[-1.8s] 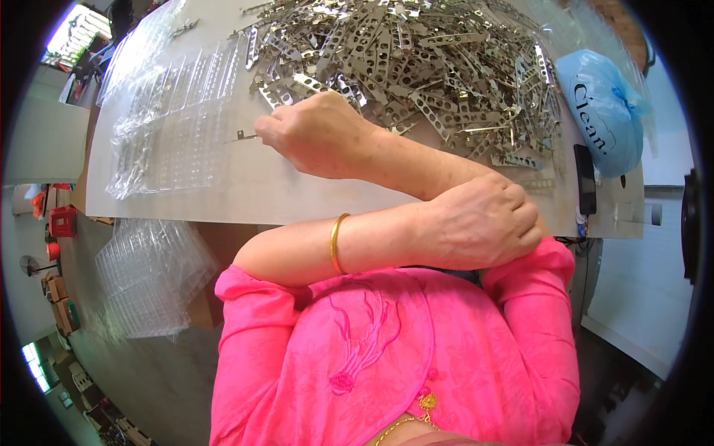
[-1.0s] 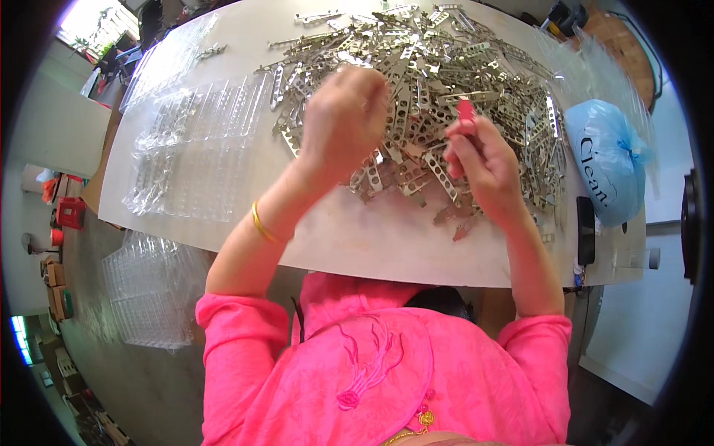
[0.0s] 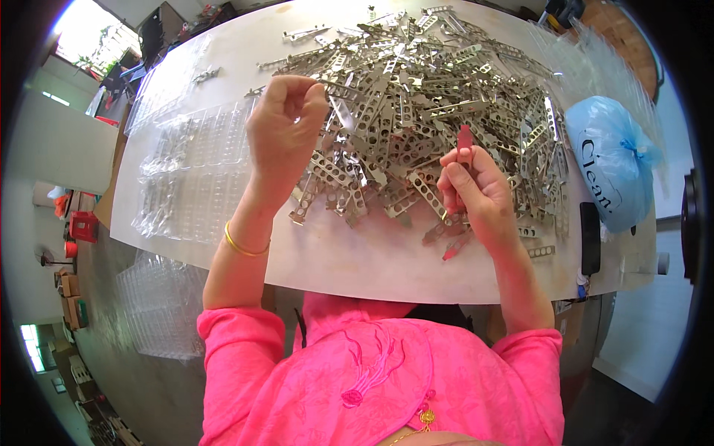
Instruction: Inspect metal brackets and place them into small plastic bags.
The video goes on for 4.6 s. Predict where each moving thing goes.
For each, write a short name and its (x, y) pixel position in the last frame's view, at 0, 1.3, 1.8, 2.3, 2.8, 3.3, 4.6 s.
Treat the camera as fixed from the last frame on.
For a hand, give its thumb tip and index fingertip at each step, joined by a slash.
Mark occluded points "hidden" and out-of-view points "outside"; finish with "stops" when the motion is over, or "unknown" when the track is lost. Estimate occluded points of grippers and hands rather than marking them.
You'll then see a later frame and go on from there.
perforated metal bracket: (462, 167) (463, 164) (465, 162) (470, 163) (468, 161) (454, 167) (424, 173)
perforated metal bracket: (332, 87) (407, 160) (410, 161) (416, 165) (413, 167) (419, 172) (401, 174)
left hand: (323, 93)/(314, 88) (351, 155)/(366, 161) (355, 161)/(366, 162) (378, 187)/(376, 164) (378, 185)/(380, 157) (395, 194)/(395, 188) (392, 169)/(401, 175)
right hand: (455, 165)/(448, 164) (464, 158)/(450, 144) (462, 160)/(452, 146) (464, 158)/(457, 147) (461, 156)/(455, 150) (443, 162)/(440, 164) (428, 162)/(420, 157)

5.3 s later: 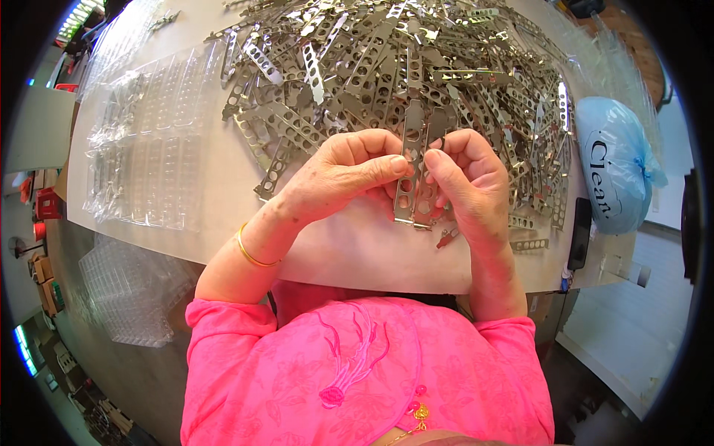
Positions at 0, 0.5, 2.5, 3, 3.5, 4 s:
left hand: (404, 160)/(410, 169) (407, 165)/(411, 172) (408, 172)/(413, 168) (399, 161)/(403, 129) (403, 169)/(408, 144) (403, 171)/(409, 148)

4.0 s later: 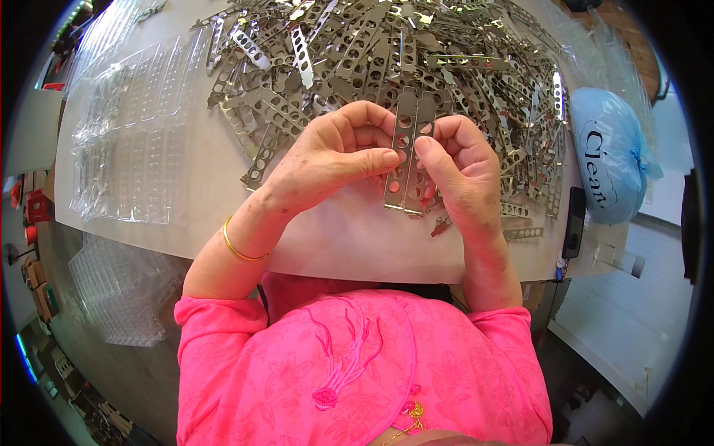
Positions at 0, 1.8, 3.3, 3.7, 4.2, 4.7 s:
perforated metal bracket: (421, 156) hidden (405, 157) (401, 152) (405, 161) (416, 152)
left hand: (398, 156)/(403, 132) (398, 157)/(402, 136) (394, 149)/(392, 136) (401, 170)/(400, 136) (400, 164)/(400, 138) (408, 168)/(413, 155)

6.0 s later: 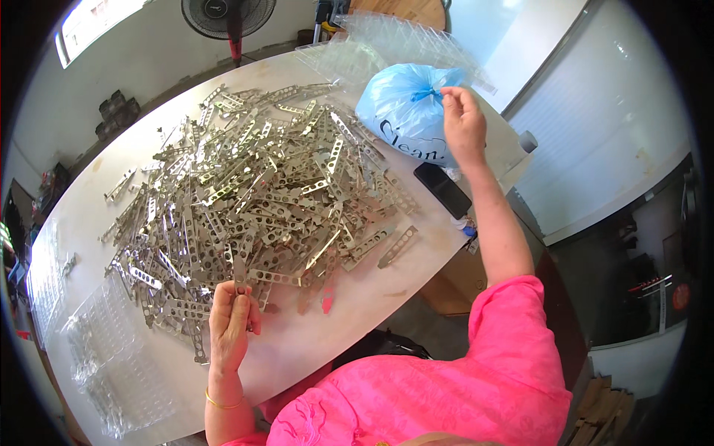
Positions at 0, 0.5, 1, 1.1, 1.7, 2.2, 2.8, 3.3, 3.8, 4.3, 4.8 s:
perforated metal bracket: (238, 284) (240, 284) (246, 284) (247, 284) (247, 284) (248, 285) (251, 285) (252, 286) (253, 286) (249, 287) (246, 290)
small clear plastic bag: hidden hidden hidden hidden hidden hidden (419, 99) (418, 97) (418, 92) (435, 100) (443, 107)
right hand: (447, 96)/(442, 94) (448, 80)/(446, 79) (441, 85)/(447, 86) (443, 85)/(449, 86) (440, 87)/(443, 87) (438, 96)/(438, 100) (428, 109)/(417, 95) (415, 100)/(412, 93) (412, 92)/(414, 93) (431, 99)/(432, 101) (435, 105)/(439, 106)

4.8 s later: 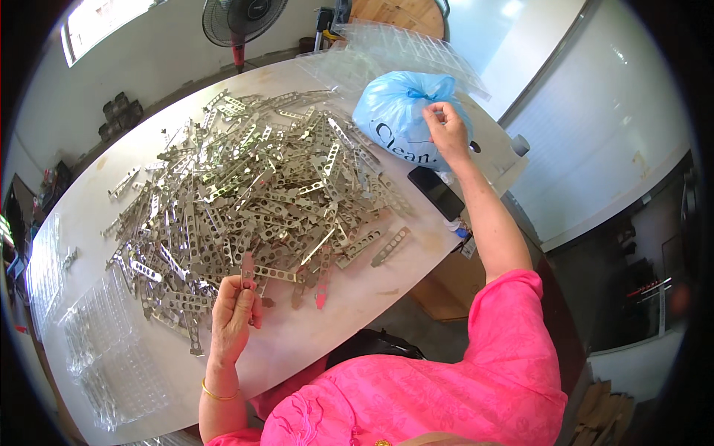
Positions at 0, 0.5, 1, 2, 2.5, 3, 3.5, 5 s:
perforated metal bracket: (243, 283) (240, 285) (238, 288) (265, 293) (269, 294) (268, 293) (225, 274) (218, 269)
perforated metal bracket: (242, 283) (239, 285) (236, 289) (265, 291) (269, 292) (267, 291) (224, 274) (218, 269)
small clear plastic bag: (436, 113) (416, 112) (274, 250) (271, 251) (275, 254) (282, 256) (274, 216) (255, 229)
right hand: (428, 111)/(433, 112) (425, 129)/(425, 126) (308, 300)/(309, 301) (314, 267)/(310, 251) (293, 221)/(291, 221) (294, 217)/(293, 223) (307, 174)/(302, 179) (288, 192)/(283, 199)

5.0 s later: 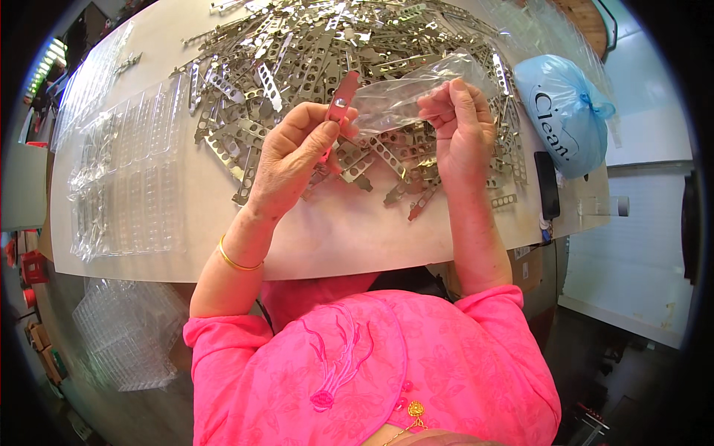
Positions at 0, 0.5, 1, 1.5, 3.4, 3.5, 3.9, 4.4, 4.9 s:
perforated metal bracket: (336, 116) (326, 111) (331, 113) (340, 118) (351, 144) (351, 144) (361, 152) (373, 150) (375, 144)
perforated metal bracket: (335, 116) (325, 111) (330, 113) (339, 118) (347, 141) (348, 141) (359, 150) (371, 148) (372, 142)
small clear plastic bag: (411, 98) (398, 105) (405, 107) (413, 107) (423, 101) (422, 102) (410, 112) (434, 108) (413, 123)
left hand: (332, 123)/(345, 121) (326, 120)/(340, 113) (327, 123)/(340, 111) (337, 133)/(348, 126) (352, 144)/(362, 135) (353, 144)/(362, 130) (364, 157)/(368, 146) (366, 159)/(369, 139) (366, 159)/(369, 147)
right hand: (463, 86)/(453, 90) (443, 100)/(434, 97) (475, 89)/(465, 90) (477, 88)/(469, 92) (450, 92)/(441, 96) (447, 93)/(438, 98) (406, 121)/(399, 124) (386, 133)/(387, 130) (368, 158)/(368, 161)

